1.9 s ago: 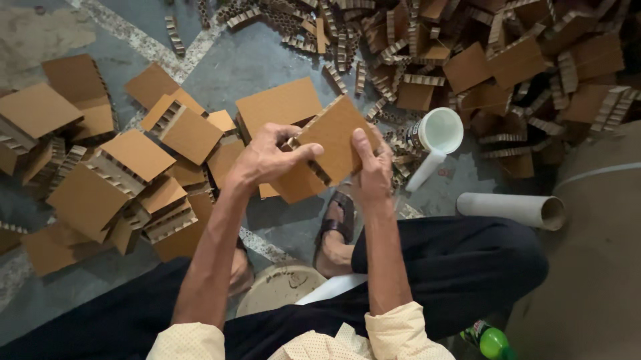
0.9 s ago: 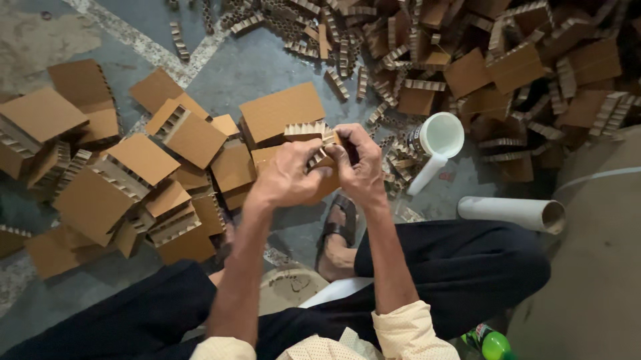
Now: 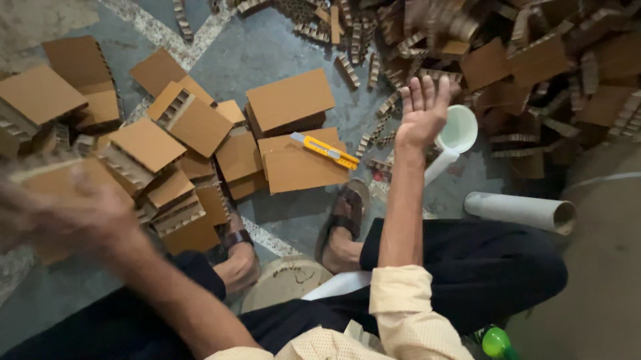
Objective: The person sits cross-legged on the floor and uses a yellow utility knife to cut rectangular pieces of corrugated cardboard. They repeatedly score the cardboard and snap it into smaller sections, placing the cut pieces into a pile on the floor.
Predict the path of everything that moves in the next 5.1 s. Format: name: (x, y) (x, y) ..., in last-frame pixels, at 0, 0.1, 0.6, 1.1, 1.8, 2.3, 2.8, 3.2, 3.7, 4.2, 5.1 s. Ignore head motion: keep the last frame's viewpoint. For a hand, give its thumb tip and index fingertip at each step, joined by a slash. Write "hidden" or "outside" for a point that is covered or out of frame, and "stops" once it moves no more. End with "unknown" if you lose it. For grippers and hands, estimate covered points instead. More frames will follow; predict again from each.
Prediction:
yellow utility knife: (327, 150) (327, 150) (342, 126) (369, 167) (333, 147) (301, 146) (296, 148) (299, 146) (313, 194) (312, 157) (309, 138)
folded honeycomb cardboard piece: (58, 200) (53, 204) (44, 297) stops
rectangular honeycomb cardboard piece: (303, 162) (303, 162) (297, 161) (310, 145) (292, 150) (290, 154) (295, 151) (298, 152) (300, 152) (299, 151) (298, 146)
left hand: (88, 177)/(24, 190) (164, 155)/(131, 154) (285, 192)/(286, 147) (277, 149)/(282, 138) (293, 184)/(282, 139) (294, 186)/(280, 139) (295, 183)/(287, 137) (295, 183)/(288, 136) (297, 184)/(287, 134) (302, 183)/(306, 145) (302, 183)/(305, 146)
right hand: (434, 84)/(433, 72) (367, 101)/(363, 99) (345, 134)/(347, 126) (366, 156)/(365, 150) (336, 171)/(345, 155) (321, 159)/(322, 153) (312, 166)/(312, 147) (313, 163)/(312, 146) (318, 210)/(322, 188) (320, 170)/(326, 152) (318, 165)/(319, 147)

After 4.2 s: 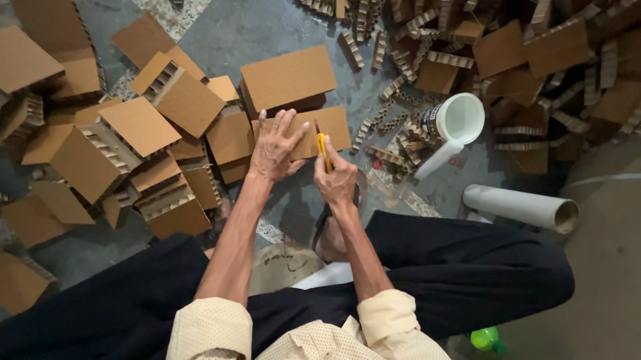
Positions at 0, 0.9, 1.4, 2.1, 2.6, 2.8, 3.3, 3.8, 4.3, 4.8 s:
yellow utility knife: (322, 148) (319, 138) (319, 135) (327, 173) (334, 165) (326, 139) (320, 132) (325, 170) (329, 190) (367, 169)
rectangular honeycomb cardboard piece: (302, 134) (302, 136) (302, 137) (301, 136) (303, 138) (303, 139) (303, 138) (303, 139) (302, 134) (313, 155)
left hand: (300, 164)/(307, 123) (300, 164)/(306, 125) (299, 163)/(298, 119) (301, 163)/(298, 117) (303, 165)/(299, 120) (301, 163)/(301, 121) (299, 160)/(301, 120) (305, 163)/(300, 121) (301, 163)/(296, 114) (322, 149)/(315, 126)
right hand: (321, 152)/(329, 132) (319, 146)/(320, 127) (320, 145)/(319, 127) (326, 186)/(327, 162) (332, 175)/(338, 153) (324, 145)/(329, 124) (319, 139)/(320, 120) (324, 178)/(327, 158) (331, 194)/(339, 180) (363, 145)/(352, 149)

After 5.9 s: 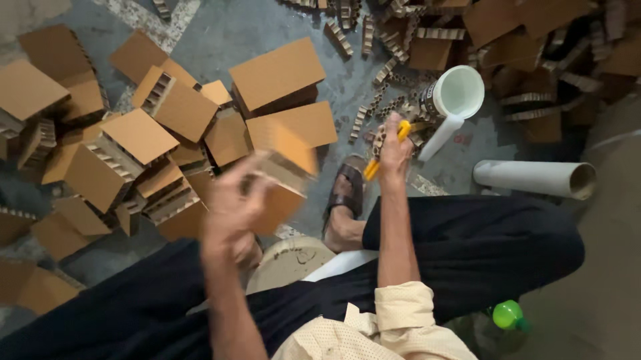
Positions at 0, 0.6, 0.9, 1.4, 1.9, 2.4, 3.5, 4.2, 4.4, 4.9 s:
yellow utility knife: (389, 148) (356, 135) (321, 189) (302, 181) (326, 203) (360, 108) (357, 105) (356, 105) (356, 104) (349, 127)
rectangular honeycomb cardboard piece: (278, 178) hidden hidden hidden (116, 297) stops
rectangular honeycomb cardboard block: (293, 127) (293, 127) (293, 127) (303, 130) (311, 149) (310, 142) stops
stacked honeycomb cardboard block: (277, 74) (277, 74) (277, 74) (299, 77) (314, 84) (306, 87) (305, 88) stops
left hand: (272, 173)/(270, 148) (261, 132)/(231, 111) (299, 69)/(264, 23) (293, 98)/(281, 75) (302, 90)/(293, 49) (290, 114)/(262, 106) (284, 110)/(263, 107) stops
right hand: (392, 114)/(380, 129) (334, 134)/(354, 128) (336, 166)/(328, 168) (318, 159)/(316, 155) (340, 177)/(336, 176) (353, 100)/(346, 105) (347, 100)/(340, 108) (346, 99)/(339, 107) (347, 101)/(338, 107) (345, 129)/(349, 119)

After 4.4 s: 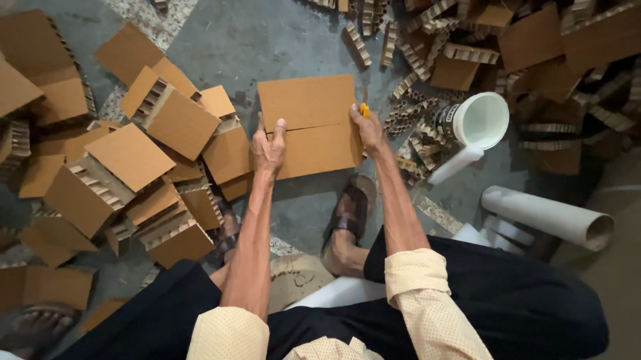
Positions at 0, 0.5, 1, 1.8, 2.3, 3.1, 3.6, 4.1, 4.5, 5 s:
yellow utility knife: (365, 111) (355, 137) (354, 133) (325, 104) (317, 96) (322, 181) (323, 204) (328, 112) stops
left hand: (283, 122)/(261, 113) (282, 121)/(259, 113) (310, 165)/(295, 112) (316, 173)/(298, 111) (314, 174)/(300, 112) (308, 174)/(296, 112) (307, 174)/(310, 116) stops
right hand: (354, 108)/(344, 111) (351, 140)/(355, 127) (350, 136)/(358, 125) (323, 120)/(333, 92) (318, 103)/(321, 84) (318, 196)/(322, 175) (323, 210)/(328, 184) (327, 118)/(334, 97) (325, 115)/(331, 93) (324, 116)/(329, 94)

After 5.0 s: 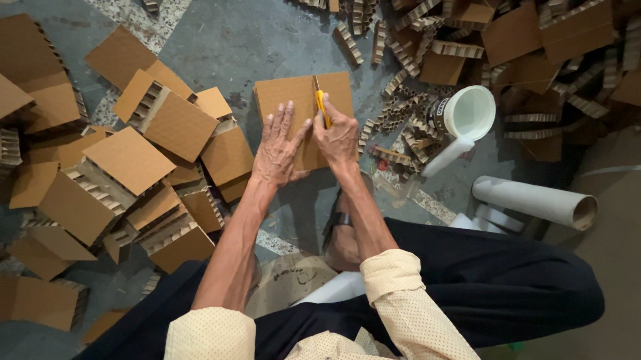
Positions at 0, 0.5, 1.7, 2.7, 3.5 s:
yellow utility knife: (322, 107) (319, 93) (327, 140) (334, 180) (341, 156)
right hand: (321, 114)/(326, 93) (318, 103)/(321, 81) (327, 148)/(327, 129) (334, 192)/(334, 169) (339, 161)/(347, 140)

